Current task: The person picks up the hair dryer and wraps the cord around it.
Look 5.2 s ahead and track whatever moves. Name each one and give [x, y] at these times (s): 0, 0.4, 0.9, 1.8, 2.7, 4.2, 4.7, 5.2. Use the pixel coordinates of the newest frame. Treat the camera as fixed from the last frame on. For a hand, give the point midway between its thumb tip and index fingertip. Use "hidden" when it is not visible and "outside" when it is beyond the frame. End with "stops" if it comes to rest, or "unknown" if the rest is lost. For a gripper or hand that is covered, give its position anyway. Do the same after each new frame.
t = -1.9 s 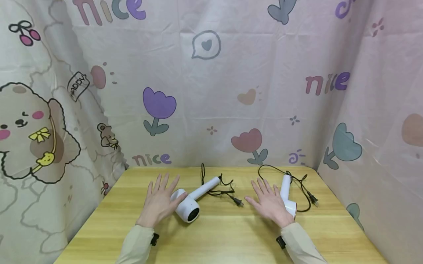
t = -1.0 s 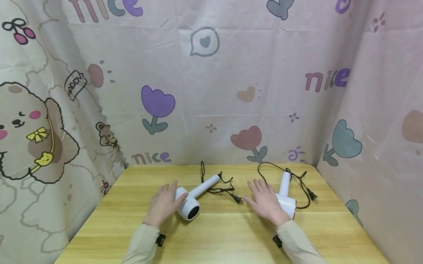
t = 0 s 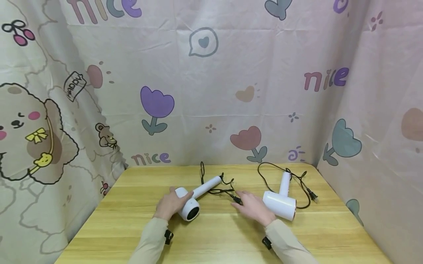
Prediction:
white long-handled hair dryer with black cord: [196, 194] [202, 196] [200, 186] [195, 176] [197, 178] [194, 184] stops
left hand: [176, 192] [180, 193] [180, 186] [176, 177] [178, 178] [176, 182] stops
right hand: [230, 198] [230, 198] [232, 186] [229, 171] [229, 171] [224, 182] [221, 184] [220, 185]

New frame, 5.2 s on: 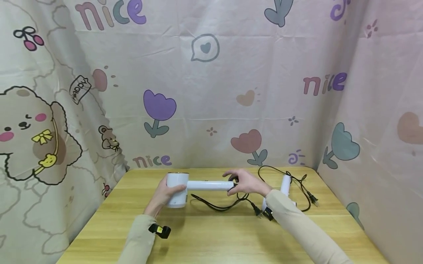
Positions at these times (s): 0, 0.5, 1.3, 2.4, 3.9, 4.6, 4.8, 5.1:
white long-handled hair dryer with black cord: [193, 186] [197, 183] [197, 174] [194, 177] [193, 186] [192, 183] [191, 180] [188, 176]
right hand: [220, 187] [222, 183] [224, 169] [226, 174] [223, 176] [219, 175] [219, 171] [221, 171]

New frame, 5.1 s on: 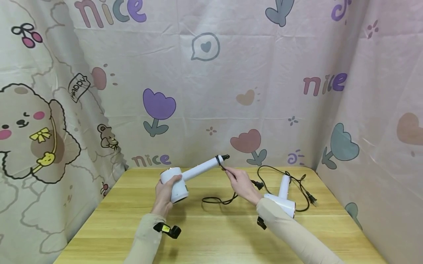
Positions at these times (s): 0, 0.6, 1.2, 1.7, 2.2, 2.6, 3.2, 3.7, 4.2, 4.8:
white long-handled hair dryer with black cord: [188, 175] [187, 172] [189, 173] [194, 182] [195, 181] [194, 181] [190, 175] [186, 171] [185, 168] [191, 172]
left hand: [170, 176] [169, 175] [172, 176] [177, 181] [178, 179] [177, 179] [172, 174] [168, 172] [167, 172] [175, 175]
right hand: [220, 171] [226, 179] [235, 171] [234, 163] [230, 159] [226, 162] [223, 167] [221, 173] [226, 181] [233, 166]

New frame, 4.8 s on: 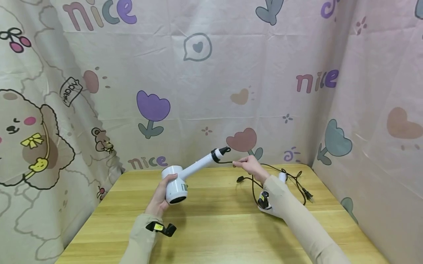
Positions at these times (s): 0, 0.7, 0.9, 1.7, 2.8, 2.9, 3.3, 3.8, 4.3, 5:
white long-handled hair dryer with black cord: [187, 172] [194, 184] [195, 185] [193, 184] [186, 175] [184, 174] [182, 171] [179, 168] [186, 176] [192, 182]
left hand: [171, 177] [177, 184] [177, 184] [176, 183] [167, 176] [165, 176] [162, 174] [161, 172] [168, 178] [176, 180]
right hand: [229, 166] [227, 159] [225, 159] [222, 161] [217, 168] [218, 172] [215, 172] [221, 178] [229, 176] [228, 158]

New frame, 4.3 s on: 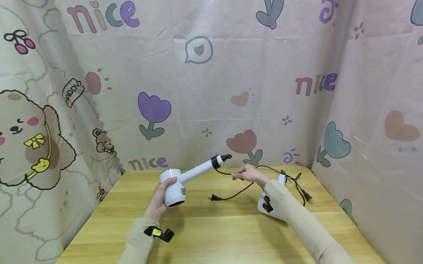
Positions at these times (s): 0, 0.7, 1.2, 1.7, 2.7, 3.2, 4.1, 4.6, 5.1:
white long-handled hair dryer with black cord: [186, 177] [193, 184] [194, 183] [186, 175] [188, 169] [189, 171] [193, 182] [197, 186] [192, 177]
left hand: [168, 179] [176, 182] [176, 179] [166, 173] [169, 170] [172, 174] [178, 181] [181, 182] [174, 177]
right hand: [229, 177] [229, 160] [222, 163] [220, 167] [221, 177] [227, 173] [232, 169] [225, 163] [222, 168]

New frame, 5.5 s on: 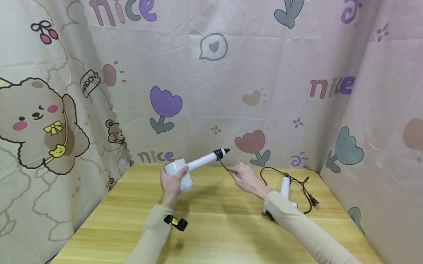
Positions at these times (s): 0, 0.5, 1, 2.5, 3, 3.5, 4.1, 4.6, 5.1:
white long-handled hair dryer with black cord: [192, 166] [190, 164] [192, 168] [199, 170] [202, 180] [200, 183] [201, 184] [201, 179] [199, 174]
left hand: [174, 166] [171, 167] [175, 170] [182, 173] [185, 180] [185, 179] [186, 179] [184, 175] [181, 171]
right hand: [224, 172] [229, 177] [240, 176] [237, 187] [243, 171] [238, 160] [232, 161] [231, 167] [230, 172]

